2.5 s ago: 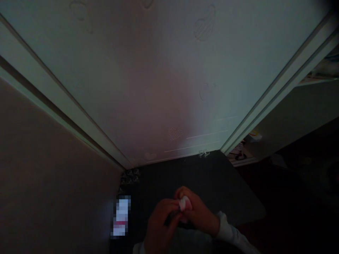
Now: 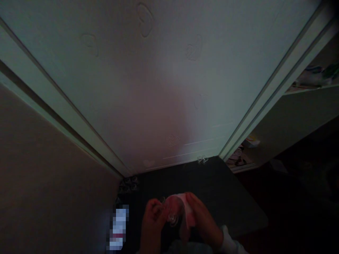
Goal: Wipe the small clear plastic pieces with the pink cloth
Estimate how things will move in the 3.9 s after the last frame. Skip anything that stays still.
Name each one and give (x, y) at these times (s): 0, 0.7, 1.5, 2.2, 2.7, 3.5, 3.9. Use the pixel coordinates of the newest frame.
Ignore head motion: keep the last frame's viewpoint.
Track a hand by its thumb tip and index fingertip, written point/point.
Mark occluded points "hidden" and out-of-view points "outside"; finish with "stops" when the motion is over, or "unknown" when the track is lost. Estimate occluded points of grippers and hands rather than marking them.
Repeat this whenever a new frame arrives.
pink cloth: (182, 210) (169, 211) (176, 203) (180, 206) (180, 207) (180, 208) (177, 205)
small clear stemmed cup: (168, 214) (165, 210) (171, 207) (173, 215) (174, 215) hidden hidden
left hand: (169, 206)/(162, 206) (170, 204)/(171, 204) (171, 214)/(168, 206) (176, 222)/(173, 218) (178, 222)/(173, 219) (174, 211)/(172, 205) (169, 205)/(169, 202)
right hand: (187, 194)/(181, 202) (174, 212)/(170, 208) (182, 203)/(178, 202) (179, 208)/(178, 202) (177, 211)/(180, 207) (178, 205)/(180, 207) (178, 211)/(176, 208)

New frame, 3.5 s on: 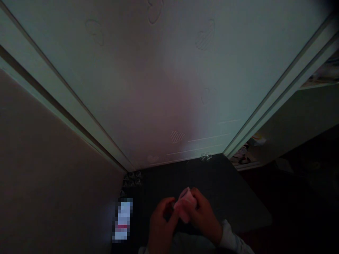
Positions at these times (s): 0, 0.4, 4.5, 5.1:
pink cloth: (185, 203) (181, 200) (184, 192) (185, 194)
left hand: (178, 206)/(176, 200) (174, 200)/(173, 197) unknown
right hand: (183, 200)/(185, 203) (183, 206)/(181, 203) (190, 204)/(184, 198) (186, 200)/(183, 203)

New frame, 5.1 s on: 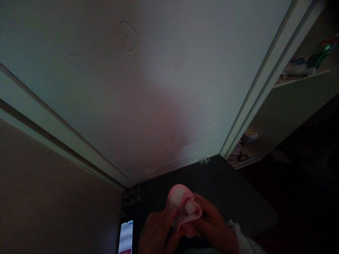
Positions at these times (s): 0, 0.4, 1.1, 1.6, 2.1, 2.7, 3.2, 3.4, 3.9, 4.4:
pink cloth: (185, 208) (186, 207) (187, 209) (190, 209) (192, 212) (196, 215) stops
small clear stemmed cup: (178, 219) (179, 217) (181, 217) (187, 216) (190, 219) (188, 231) (185, 223) (184, 228) stops
left hand: (180, 232)/(178, 211) (179, 230)/(175, 209) (177, 232)/(175, 213) (186, 236)/(186, 220) (188, 241)/(188, 224) (194, 246)/(189, 224) (177, 223)/(187, 227) (173, 222)/(185, 243) (175, 221)/(185, 233) (184, 235)/(180, 220)
right hand: (186, 215)/(184, 218) (189, 220)/(186, 220) (190, 223)/(184, 224) (187, 224)/(189, 220) (190, 228)/(193, 228) (202, 220)/(195, 227) (195, 222)/(191, 227) (191, 225)/(187, 228) (191, 223)/(190, 226) (188, 219)/(192, 222)

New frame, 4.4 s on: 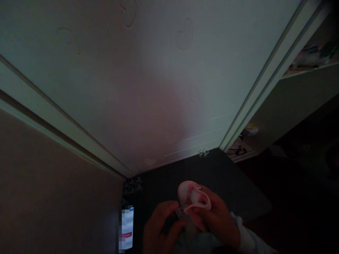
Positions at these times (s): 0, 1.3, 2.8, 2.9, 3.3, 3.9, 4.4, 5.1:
left hand: (183, 219)/(180, 207) (181, 217)/(183, 237) (180, 212)/(188, 238) (175, 207)/(185, 227) (190, 222)/(183, 205) (183, 216)/(186, 226) (176, 209)/(180, 218) (183, 220)/(184, 214)
right hand: (187, 205)/(191, 208) (189, 216)/(187, 204) (190, 212)/(188, 206) (189, 209)/(190, 209) (197, 189)/(192, 201) (191, 202)/(189, 209) (190, 207)/(186, 211) (189, 206)/(192, 208)

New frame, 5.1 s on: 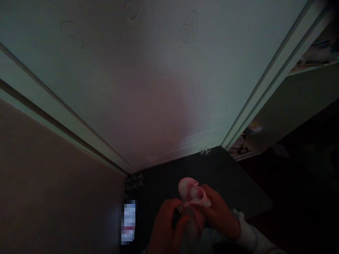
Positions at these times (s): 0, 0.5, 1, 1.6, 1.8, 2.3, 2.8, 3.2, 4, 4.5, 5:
pink cloth: (194, 202) (195, 202) (194, 202) (194, 203) (194, 204) (189, 207) (190, 208) (187, 209) (188, 209) (188, 208) (194, 201)
small clear stemmed cup: (181, 210) (182, 204) (180, 204) (180, 202) (181, 202) (180, 204) (179, 205) (178, 204) (179, 203) (180, 204) (174, 200)
left hand: (183, 215)/(185, 209) (182, 210)/(185, 205) (171, 208)/(179, 206) (172, 211)/(178, 206) (171, 211)/(177, 203) (175, 211)/(179, 196) (175, 211)/(180, 197) (174, 212)/(178, 197) (175, 211)/(178, 196) (176, 211)/(179, 197) (170, 208)/(171, 197)
right hand: (189, 201)/(192, 204) (188, 204)/(193, 203) (189, 207)/(189, 210) (188, 207)/(184, 210) (187, 210)/(183, 215) (186, 210)/(183, 221) (188, 214)/(184, 225) (186, 217)/(178, 222) (185, 215)/(176, 220) (184, 215)/(178, 222) (191, 202)/(187, 207)

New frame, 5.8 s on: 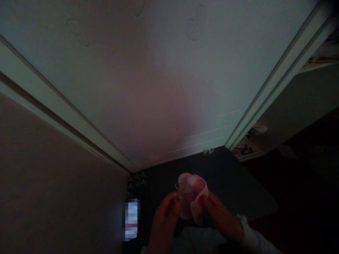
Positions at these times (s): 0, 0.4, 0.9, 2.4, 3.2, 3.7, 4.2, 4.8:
pink cloth: (193, 195) (194, 198) (201, 200) (201, 213) (201, 214) (198, 208) (195, 205) (195, 212)
small clear stemmed cup: (179, 192) (181, 210) (190, 204) (187, 209) (189, 209) (188, 208) (183, 204) (187, 212)
left hand: (179, 200)/(182, 195) (190, 208)/(193, 210) (189, 216)/(189, 202) (187, 216)/(188, 204) (185, 212)/(185, 204) (180, 205)/(183, 203) (173, 201)/(180, 201) (180, 206)/(184, 202)
right hand: (201, 195)/(190, 199) (193, 205)/(186, 193) (199, 192)/(195, 195) (201, 205)/(193, 202) (199, 210)/(194, 210) (198, 210)/(191, 203) (203, 199)/(193, 197) (196, 223)/(187, 218)

